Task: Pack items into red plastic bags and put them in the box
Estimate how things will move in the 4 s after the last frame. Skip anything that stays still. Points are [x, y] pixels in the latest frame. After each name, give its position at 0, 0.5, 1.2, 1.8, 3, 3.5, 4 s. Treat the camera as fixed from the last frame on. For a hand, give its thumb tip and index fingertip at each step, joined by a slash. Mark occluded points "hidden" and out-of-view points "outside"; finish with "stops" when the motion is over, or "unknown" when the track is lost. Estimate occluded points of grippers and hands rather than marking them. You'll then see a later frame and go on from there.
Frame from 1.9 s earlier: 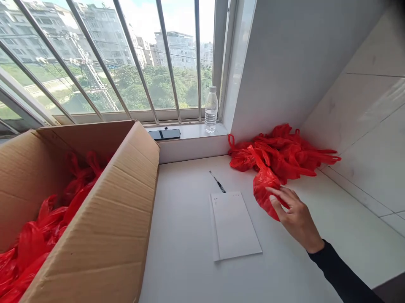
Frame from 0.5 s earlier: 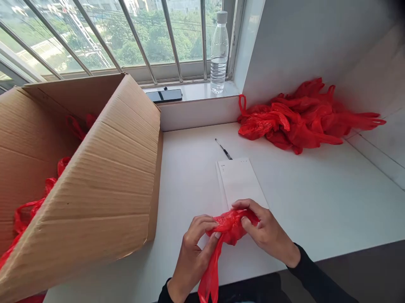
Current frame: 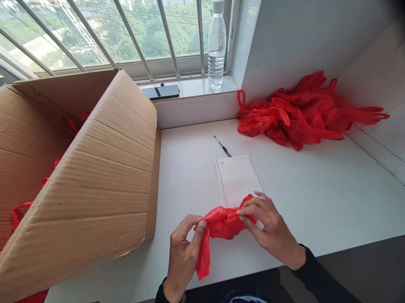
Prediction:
red plastic bag: [223, 223] [219, 223] [219, 220] [226, 226] [234, 227] [229, 232] [226, 241]
left hand: [205, 222]/[211, 223] [193, 227]/[196, 215] [201, 211]/[198, 204] [212, 219]/[211, 201] [193, 231]/[196, 236] unknown
right hand: [245, 214]/[240, 216] [246, 211]/[241, 209] [250, 208]/[244, 205] [283, 189]/[257, 182] [270, 211]/[268, 208] [283, 212]/[278, 215] unknown

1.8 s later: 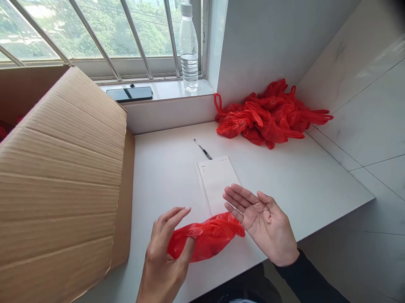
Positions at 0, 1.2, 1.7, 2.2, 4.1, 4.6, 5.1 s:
red plastic bag: [208, 237] [214, 238] [210, 245] [205, 258] [201, 258] [202, 259] [205, 261]
left hand: [192, 232]/[190, 212] [169, 252]/[173, 257] unknown
right hand: [259, 191]/[234, 187] [249, 214]/[247, 212] [259, 215]/[256, 218] unknown

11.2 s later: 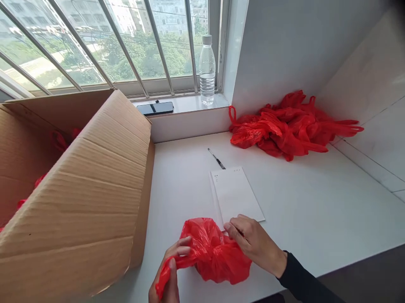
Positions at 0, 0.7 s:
left hand: [173, 259]/[186, 262] [202, 259]/[211, 233]
right hand: [226, 222]/[237, 237] [226, 250]/[216, 229]

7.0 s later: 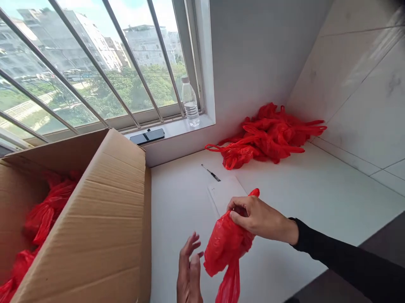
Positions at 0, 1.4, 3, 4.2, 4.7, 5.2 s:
red plastic bag: [228, 241] [233, 255] [235, 259] [238, 278] [234, 281] [228, 279]
right hand: [234, 213]/[232, 219] [248, 246]/[249, 251] [268, 244]/[268, 243] [253, 275]/[236, 267] [238, 282]/[234, 285] [228, 267]/[231, 280]

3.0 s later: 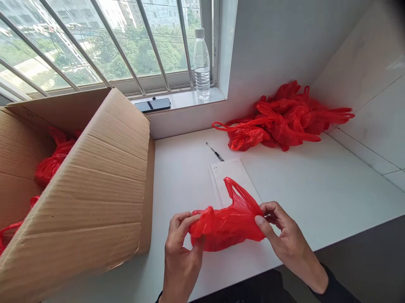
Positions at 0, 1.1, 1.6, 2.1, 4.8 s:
red plastic bag: [227, 226] [227, 241] [222, 243] [217, 240] [232, 238]
left hand: [202, 227]/[203, 217] [189, 248]/[200, 265] [204, 244]/[200, 236] [192, 245]/[192, 228] [206, 248]/[207, 228]
right hand: [261, 217]/[261, 217] [241, 240]/[225, 233] [226, 244]/[222, 246] [218, 232]/[219, 242] [248, 228]/[240, 233]

